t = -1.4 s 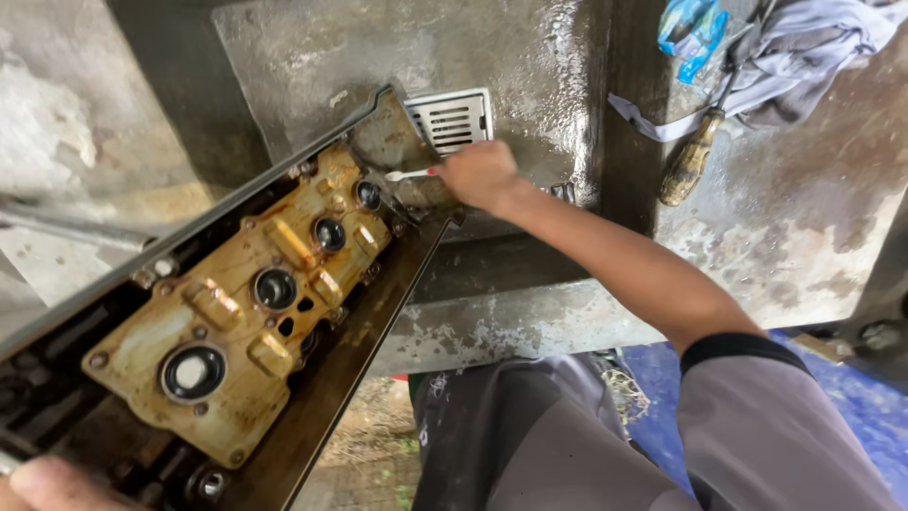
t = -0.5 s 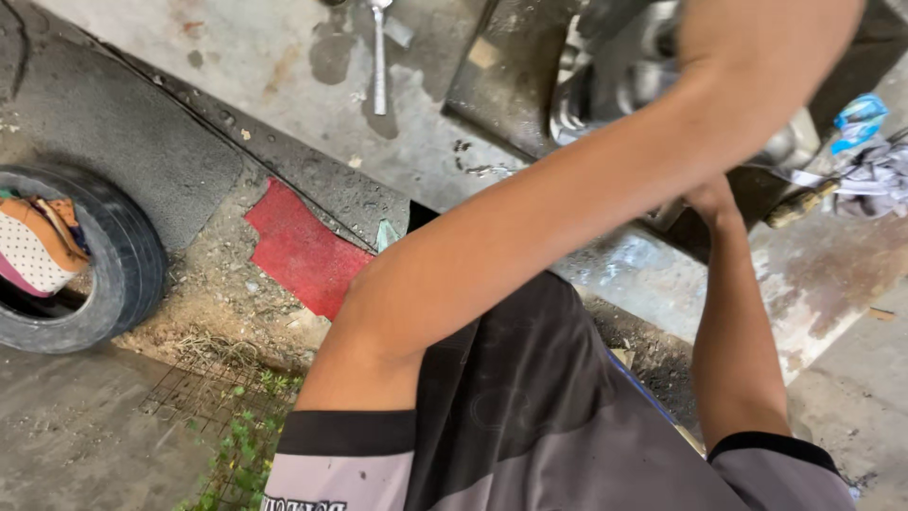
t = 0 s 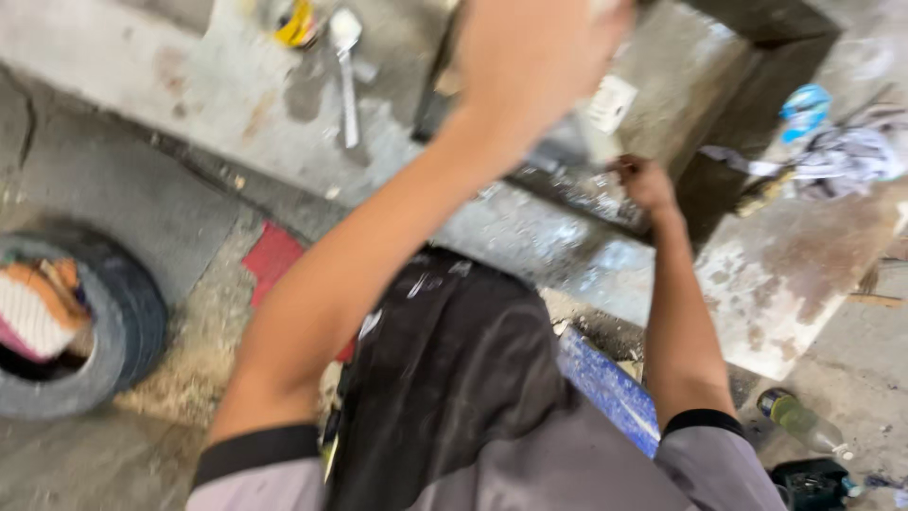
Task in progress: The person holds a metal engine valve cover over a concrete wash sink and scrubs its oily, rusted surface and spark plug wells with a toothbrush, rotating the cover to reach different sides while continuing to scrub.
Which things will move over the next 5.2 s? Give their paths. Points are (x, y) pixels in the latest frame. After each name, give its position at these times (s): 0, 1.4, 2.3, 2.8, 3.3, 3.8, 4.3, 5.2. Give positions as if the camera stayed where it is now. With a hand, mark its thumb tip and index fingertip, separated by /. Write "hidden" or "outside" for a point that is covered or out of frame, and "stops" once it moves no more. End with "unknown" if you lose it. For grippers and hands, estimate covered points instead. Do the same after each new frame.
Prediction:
metal engine valve cover: hidden (364, 158) (347, 121) (348, 118) (382, 108) (405, 104) (425, 101) (447, 87)
white and red toothbrush: hidden (525, 194) (516, 141) (511, 133) (537, 101) (575, 137) (551, 176) (546, 142)
right hand: (609, 159)/(612, 153) (532, 198)/(538, 210) (538, 156)/(539, 145) (529, 142)/(528, 129) (559, 130)/(557, 115) (597, 157)/(594, 142) (582, 185)/(585, 192) (583, 161)/(575, 146)

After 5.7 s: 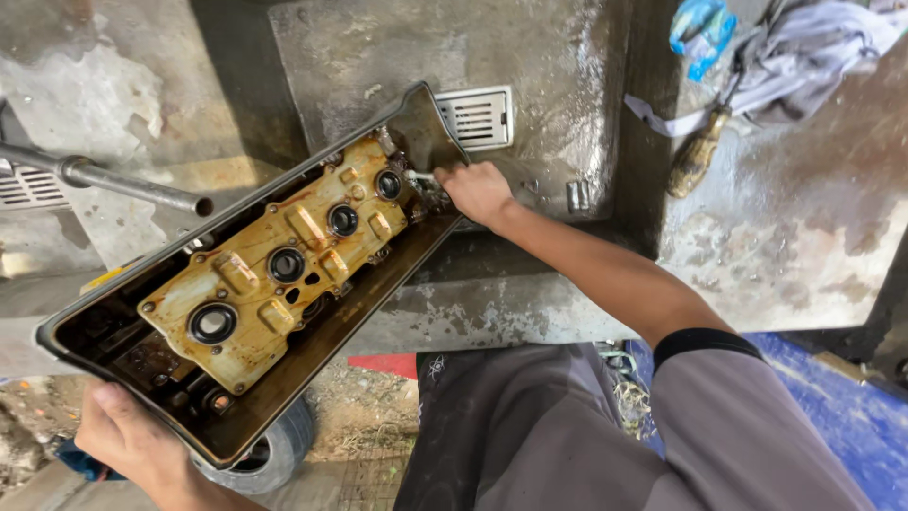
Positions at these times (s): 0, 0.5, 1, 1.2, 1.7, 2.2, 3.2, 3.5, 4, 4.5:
metal engine valve cover: (270, 277) (245, 273) (250, 282) (255, 283) (273, 275) (299, 261) (278, 272) (285, 269) stops
white and red toothbrush: (426, 176) (420, 209) (419, 210) (422, 207) (442, 219) (466, 193) (277, 241) (312, 241) (314, 239) (315, 247)
left hand: (103, 392)/(147, 396) (58, 401)/(77, 361) (39, 407)/(66, 367) (54, 401)/(95, 381) (82, 379)/(113, 356) (113, 353)/(151, 342) (129, 321)/(158, 317) (133, 317)/(161, 316) (132, 318)/(162, 314) (131, 321)/(160, 324)
right hand: (459, 184)/(448, 173) (447, 214)/(436, 203) (448, 224)/(445, 228) (439, 227)/(438, 223) (462, 228)/(461, 229) (486, 200)/(491, 198) (319, 227)/(328, 222) (339, 230)/(345, 224) (343, 228)/(345, 225) (357, 236)/(353, 232)

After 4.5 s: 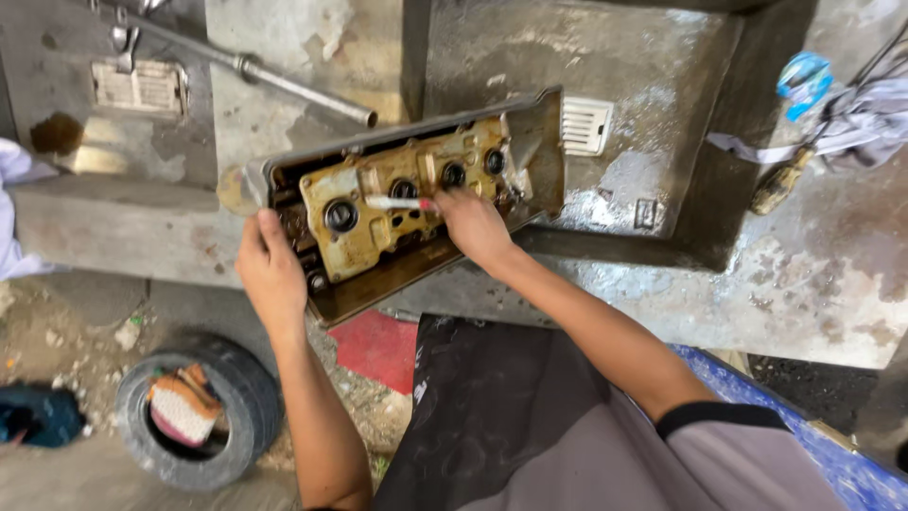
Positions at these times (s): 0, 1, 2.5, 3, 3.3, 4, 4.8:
white and red toothbrush: (411, 203) (552, 177) (380, 231) (393, 223) (399, 241) (418, 226) (463, 196)
left hand: (264, 211)/(272, 227) (278, 201)/(282, 207) (277, 198)/(282, 203) (276, 200)/(285, 215) (273, 197)/(281, 216) (272, 199)/(280, 214) (269, 203)/(274, 207)
right hand: (453, 202)/(449, 198) (557, 181)/(570, 177) (415, 220)/(412, 218) (422, 217)/(424, 213) (430, 223)/(431, 218) (443, 217)/(446, 212) (499, 196)/(493, 196)

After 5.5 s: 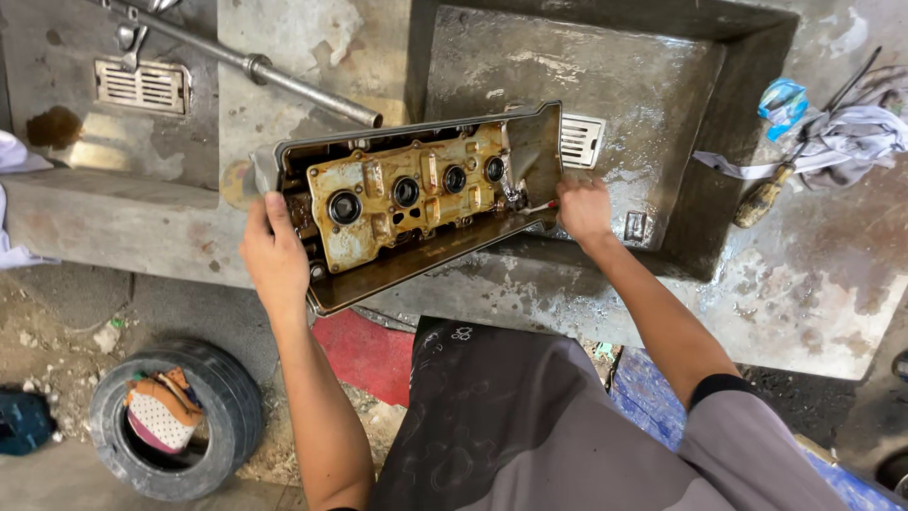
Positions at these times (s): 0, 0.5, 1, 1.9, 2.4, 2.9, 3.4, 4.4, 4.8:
white and red toothbrush: (539, 209) (420, 226) (423, 214) (419, 200) (419, 213) (414, 160) (371, 173) (407, 160) (487, 177)
left hand: (273, 193)/(277, 210) (274, 189)/(279, 204) (276, 192)/(281, 206) (280, 190)/(286, 207) (284, 188)/(290, 205) (285, 181)/(291, 193) (288, 180)/(295, 193) (286, 179)/(292, 192) (278, 184)/(283, 194)
right hand: (566, 197)/(566, 191) (437, 213)/(436, 209) (443, 214)/(439, 210) (440, 184)/(441, 182) (444, 207)/(445, 205) (444, 163)/(434, 164) (400, 162)/(391, 166) (426, 168)/(420, 165) (506, 180)/(507, 181)

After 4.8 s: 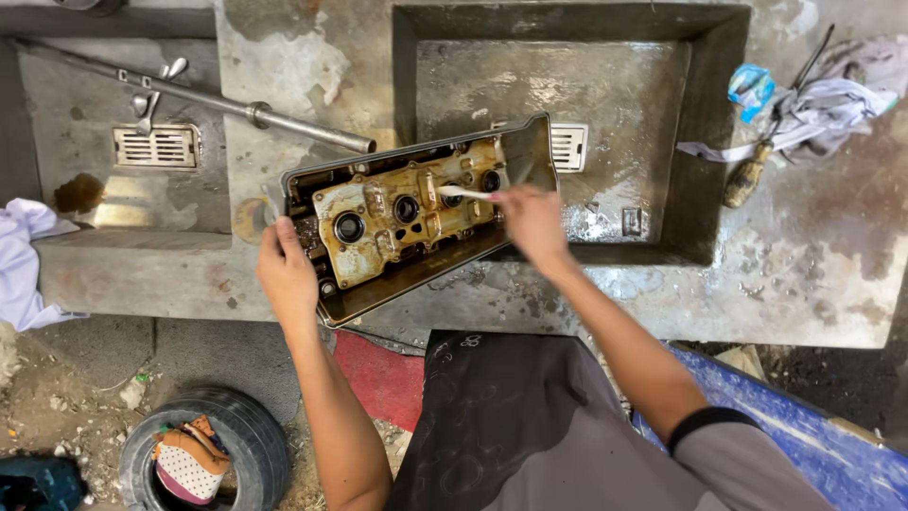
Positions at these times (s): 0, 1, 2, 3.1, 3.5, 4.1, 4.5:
white and red toothbrush: (480, 194) (438, 249) (388, 262) (372, 222) (416, 220) (441, 203) (451, 195)
left hand: (283, 220)/(289, 230) (282, 235)/(288, 252) (286, 252)/(292, 252) (304, 237)/(304, 240) (295, 237)/(298, 241) (291, 227)/(298, 242) (290, 227)/(296, 238)
right hand: (498, 194)/(499, 196) (458, 245)/(464, 235) (403, 270)/(403, 261) (402, 227)/(394, 223) (427, 227)/(426, 223) (458, 210)/(455, 210) (459, 206)/(454, 202)

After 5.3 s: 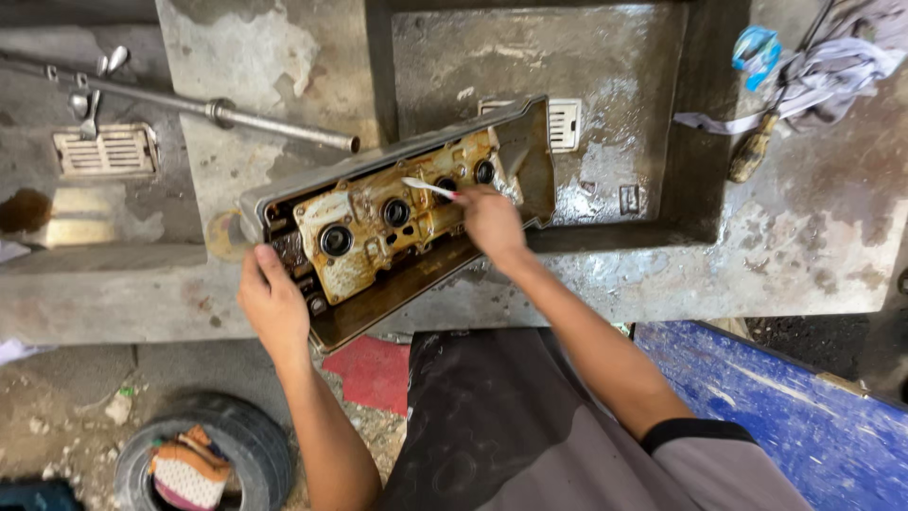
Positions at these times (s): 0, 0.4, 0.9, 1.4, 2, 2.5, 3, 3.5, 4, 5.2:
white and red toothbrush: (444, 192) (511, 179) (530, 177) (405, 200) (408, 200) (427, 189) (453, 178) (448, 180) (464, 203) (413, 189)
left hand: (262, 244)/(271, 259) (263, 247)/(272, 265) (273, 240)/(280, 256) (274, 239)/(281, 252) (273, 238)/(280, 253) (273, 238)/(280, 248) (273, 235)/(278, 242) (272, 237)/(278, 253) (261, 244)/(268, 250) (281, 225)/(285, 233)
right hand: (472, 204)/(460, 197) (541, 176)/(538, 168) (533, 178)/(538, 177) (439, 191)/(449, 193) (442, 194)/(448, 199) (444, 193)/(451, 196) (461, 189)/(474, 192) (462, 193)/(472, 193) (485, 196)/(491, 195) (435, 168)/(438, 165)

